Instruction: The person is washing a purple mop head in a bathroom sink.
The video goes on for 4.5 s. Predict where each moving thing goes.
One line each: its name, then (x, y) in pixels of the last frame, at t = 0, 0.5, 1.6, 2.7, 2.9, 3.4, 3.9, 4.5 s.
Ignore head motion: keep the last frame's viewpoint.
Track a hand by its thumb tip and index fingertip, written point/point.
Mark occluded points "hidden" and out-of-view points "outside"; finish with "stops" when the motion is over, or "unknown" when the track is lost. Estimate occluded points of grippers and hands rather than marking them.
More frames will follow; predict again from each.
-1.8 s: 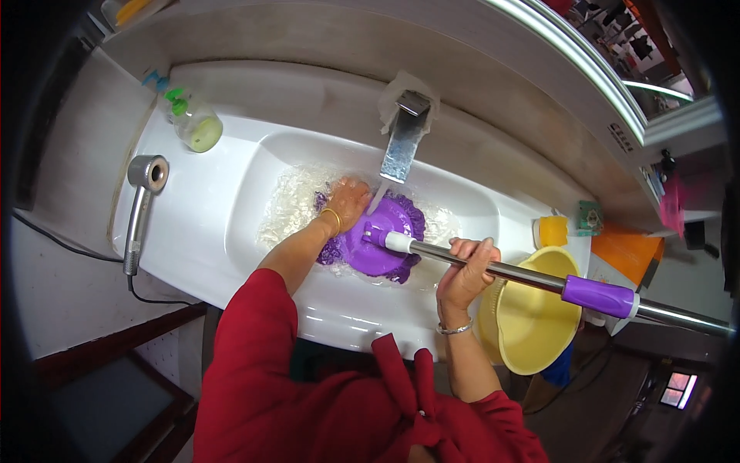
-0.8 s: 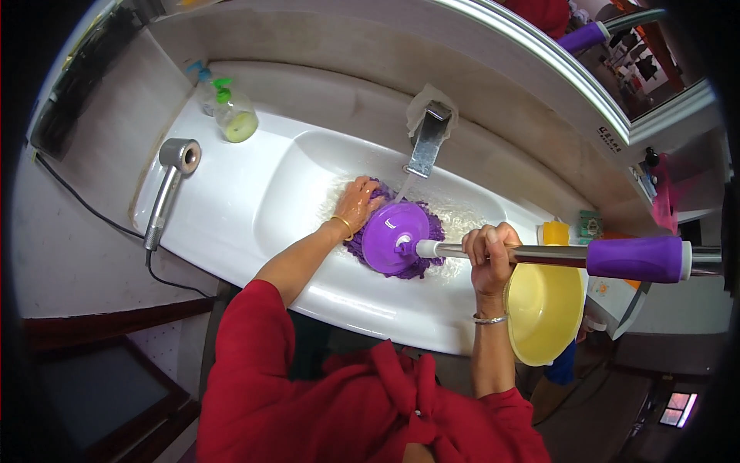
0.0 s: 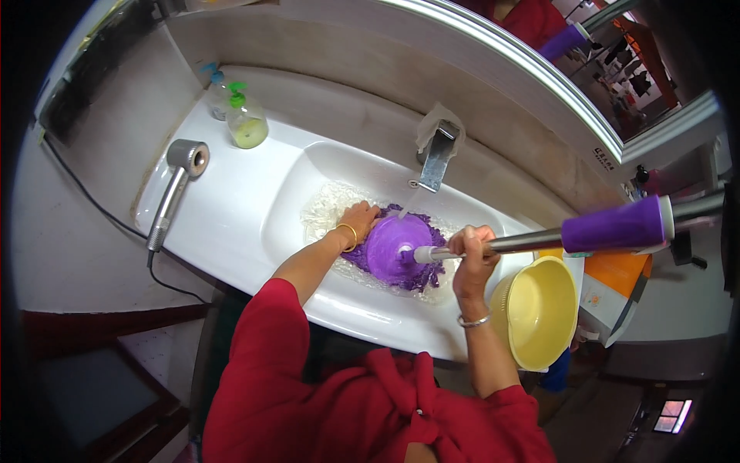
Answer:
purple mop with steel handle: (402, 251) (413, 270) (418, 256) (415, 244) (423, 243) (399, 233) stops
left hand: (378, 221)/(376, 213) (347, 229)/(343, 224) (362, 289)/(360, 282) (400, 227)/(387, 234) (403, 232)/(396, 224) (376, 238)/(364, 222) (372, 237)/(362, 218) (431, 149)/(445, 119)
right hand: (469, 225)/(474, 245) (466, 209)/(478, 231) (377, 252)/(385, 252) (450, 275)/(449, 263) (461, 283)/(461, 265) (417, 269)/(422, 253) (441, 271)/(436, 253) (419, 280)/(416, 274)

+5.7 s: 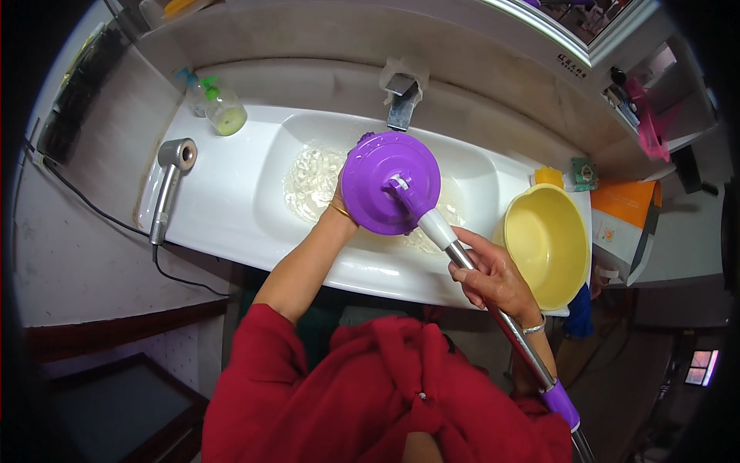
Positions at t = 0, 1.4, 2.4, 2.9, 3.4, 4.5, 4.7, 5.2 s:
purple mop with steel handle: (392, 184) (457, 177) (446, 178) (444, 175) (432, 172) (410, 170) (402, 174) (399, 191)
left hand: (373, 150)/(395, 146) (379, 191)/(381, 185) (390, 185)/(389, 182) (388, 184)/(383, 184) (446, 211)/(439, 177) (430, 187)/(434, 164) unknown
right hand: (460, 276)/(450, 233) (509, 253)/(504, 231) (502, 246)/(497, 227) (498, 246)/(493, 225) (495, 251)/(488, 224) (479, 244)/(462, 215) (478, 249)/(460, 218) (459, 253)/(448, 228)

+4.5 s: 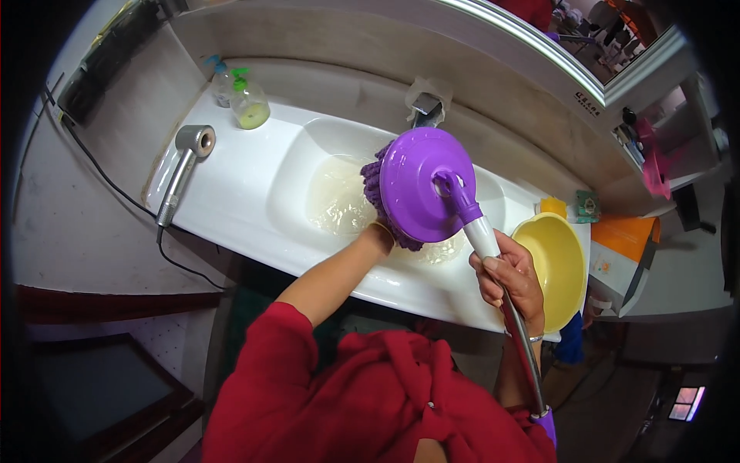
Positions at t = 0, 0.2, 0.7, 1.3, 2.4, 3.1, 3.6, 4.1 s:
purple mop with steel handle: (428, 186) (422, 190) (414, 206) (431, 202) (431, 215) (456, 191) (444, 211) (436, 212)
right hand: (487, 262)/(474, 234) (486, 267)/(471, 237) (467, 270)/(457, 246) (485, 267)/(475, 242) (468, 285)/(461, 253) (503, 255)/(491, 232) (492, 279)/(481, 257) (490, 271)/(476, 252)

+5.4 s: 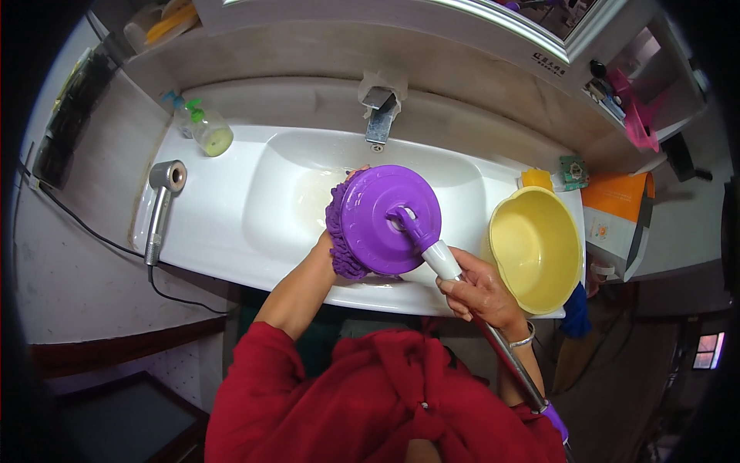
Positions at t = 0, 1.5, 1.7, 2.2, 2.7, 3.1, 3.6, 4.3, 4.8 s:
purple mop with steel handle: (391, 220) (394, 229) (396, 229) (397, 216) (410, 202) (411, 180) (398, 210) (426, 192) (446, 175)
left hand: (343, 174)/(379, 186) (339, 153)/(381, 164) (359, 159)/(387, 173) (364, 168)/(372, 178) (347, 164)/(378, 170) (374, 189)/(406, 185) (434, 210)/(438, 204) (413, 215)/(423, 203) (420, 211)/(437, 203)
right hand: (445, 286)/(432, 253) (447, 295)/(434, 260) (446, 300)/(434, 263) (451, 290)/(438, 253) (468, 263)/(457, 235) (478, 248)/(463, 220) (464, 267)/(446, 242) (499, 255)/(480, 229) (524, 244)/(502, 219)

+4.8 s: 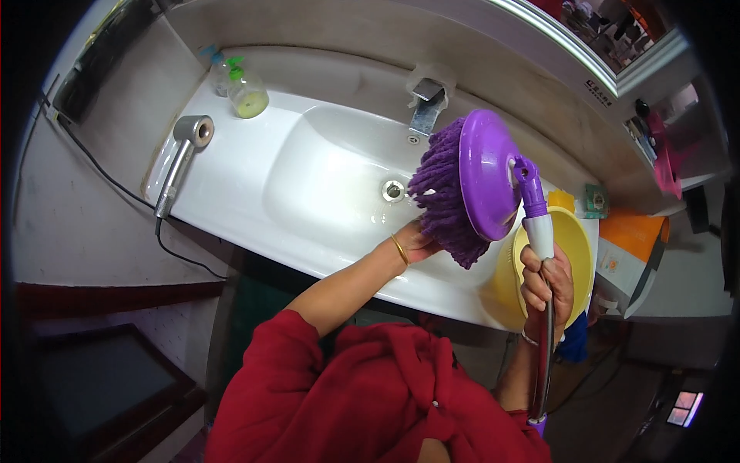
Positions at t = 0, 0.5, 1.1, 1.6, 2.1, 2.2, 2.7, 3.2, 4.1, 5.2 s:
purple mop with steel handle: (487, 178) (505, 176) (510, 178) (442, 204) (430, 220) (427, 221) (413, 217) (458, 195) (491, 180) (491, 177)
left hand: (449, 209)/(466, 205) (450, 232)/(459, 223) (412, 207)/(414, 204) (393, 174)/(444, 173) (387, 168)/(437, 185) (397, 169)/(441, 186) (410, 186)/(427, 198) (396, 129)/(395, 133) (421, 131)/(426, 135) (435, 106)/(437, 84)
right hand: (550, 260)/(532, 232) (566, 257)/(548, 227) (570, 261)/(551, 229) (518, 282)/(499, 249) (485, 305)/(477, 269) (483, 304)/(473, 269) (469, 296)/(459, 261) (520, 282)/(507, 249) (544, 268)/(534, 237) (544, 265)/(533, 231)

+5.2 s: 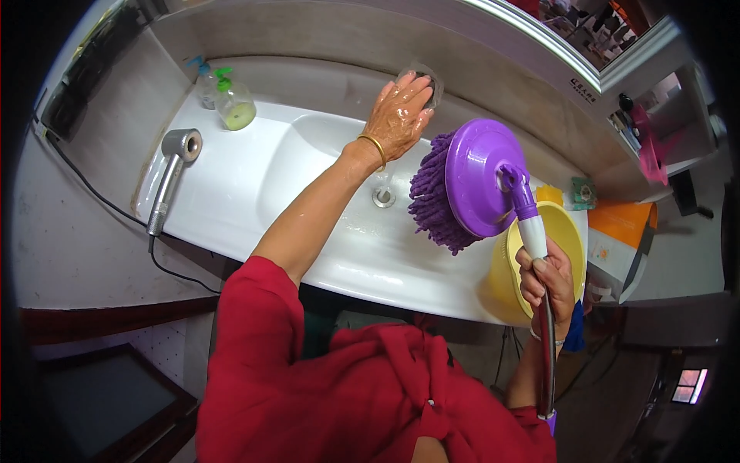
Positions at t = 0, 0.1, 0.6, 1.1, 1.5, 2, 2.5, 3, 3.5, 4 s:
purple mop with steel handle: (484, 179) (489, 180) (482, 153) (459, 173) (470, 176) (470, 179) (449, 185) (445, 208) (426, 207) (441, 214)
left hand: (426, 111)/(428, 89) (423, 121)/(426, 103) (388, 193)/(410, 208) (381, 147)/(399, 154) (384, 195)/(381, 185) (390, 194)/(383, 192) (362, 169)/(408, 179) (403, 147)/(435, 164) (405, 167)/(429, 183) unknown
right hand: (540, 261)/(528, 228) (542, 261)/(529, 227) (540, 239)/(526, 203) (509, 249)/(497, 220) (522, 255)/(512, 224) (518, 253)/(507, 222) (490, 257)/(484, 229) (472, 279)/(463, 257) (458, 276)/(450, 258) (468, 249)/(442, 248)

